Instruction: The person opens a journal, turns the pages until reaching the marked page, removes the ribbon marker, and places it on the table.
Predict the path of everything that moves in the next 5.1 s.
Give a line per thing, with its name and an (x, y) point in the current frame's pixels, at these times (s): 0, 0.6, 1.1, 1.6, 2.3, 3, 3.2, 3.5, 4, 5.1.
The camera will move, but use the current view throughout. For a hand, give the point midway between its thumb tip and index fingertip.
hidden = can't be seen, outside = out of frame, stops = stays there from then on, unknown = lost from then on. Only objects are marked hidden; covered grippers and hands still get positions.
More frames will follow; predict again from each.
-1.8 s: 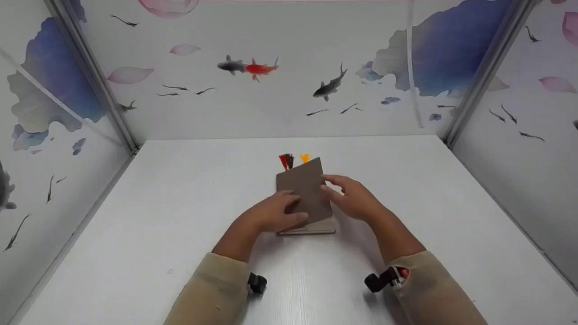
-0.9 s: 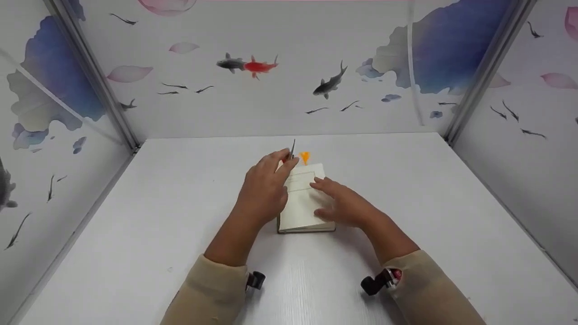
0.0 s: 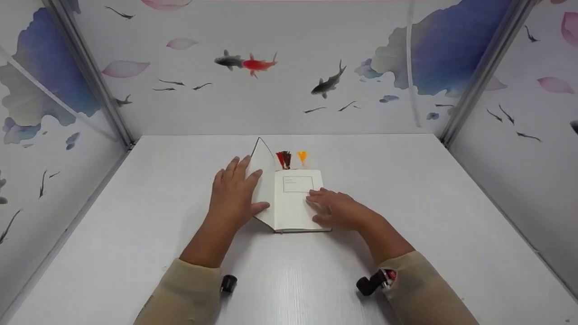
brown hardcover journal: (286, 197) (277, 199) stops
left hand: (269, 187) (267, 206) (268, 209) (268, 212) (270, 211) (274, 213) (274, 212) (276, 208) (286, 206) (284, 186)
right hand: (314, 208) (313, 212) (314, 215) (317, 219) (319, 224) (324, 221) (324, 217) (322, 213) (312, 201) (319, 191)

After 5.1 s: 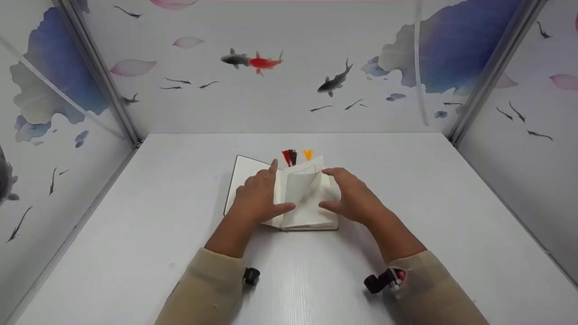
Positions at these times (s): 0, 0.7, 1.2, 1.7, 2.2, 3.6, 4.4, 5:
left hand: (290, 184) (287, 179) (284, 186) (278, 187) (279, 196) unknown
right hand: (325, 190) (322, 209) (322, 210) (321, 210) (321, 210) (318, 214) (322, 219) (323, 208)

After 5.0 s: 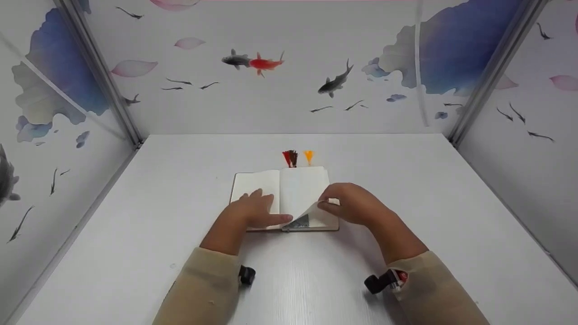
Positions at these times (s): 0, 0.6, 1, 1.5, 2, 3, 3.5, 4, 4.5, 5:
left hand: (286, 207) (286, 210) (287, 207) (291, 197) (291, 181) (290, 186) (281, 200) (280, 207) stops
right hand: (324, 208) (317, 202) (315, 197) (317, 192) (321, 198) (324, 210) (324, 210) unknown

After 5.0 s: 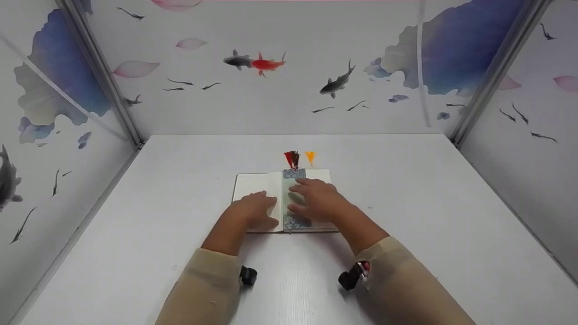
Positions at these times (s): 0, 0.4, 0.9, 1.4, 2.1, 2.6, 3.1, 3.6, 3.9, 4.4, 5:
green bookmark with red tassel: (294, 199) (293, 200) (308, 200) (322, 199) (326, 198) (328, 198) (348, 188) (360, 193) (360, 194) (357, 183) (357, 183)
right hand: (293, 199) (284, 203) (298, 203) (311, 202) (329, 194) (341, 191) (361, 180) (373, 186) (375, 187) (345, 183) (327, 209)

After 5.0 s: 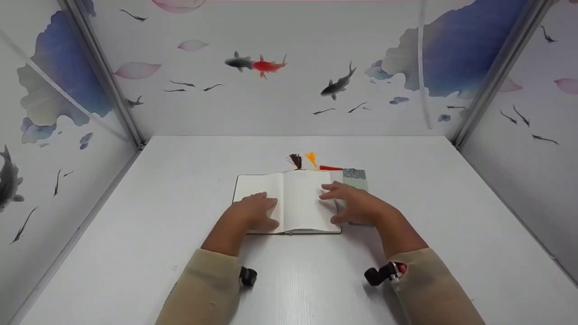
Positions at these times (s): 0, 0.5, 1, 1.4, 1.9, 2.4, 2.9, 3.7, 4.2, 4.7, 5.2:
right hand: (328, 210) (327, 221) (329, 222) (327, 225) (330, 221) (332, 213) (329, 203) (312, 193) (310, 187) (320, 199) (314, 199)

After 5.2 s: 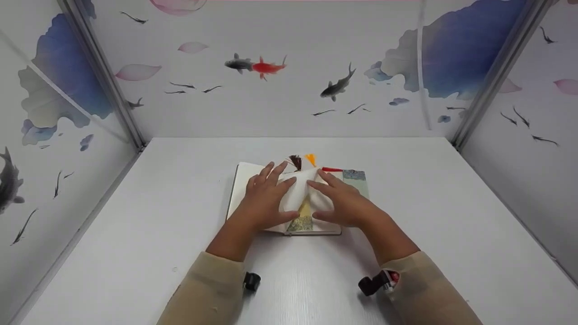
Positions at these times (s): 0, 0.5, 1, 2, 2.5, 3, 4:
yellow bookmark with brown tassel: (304, 212) (304, 212) (304, 212) (304, 212) (304, 212) (304, 212) (314, 201)
left hand: (302, 196) (295, 195) (291, 197) (282, 207) (282, 212) (282, 213) unknown
right hand: (314, 200) (322, 212) unknown

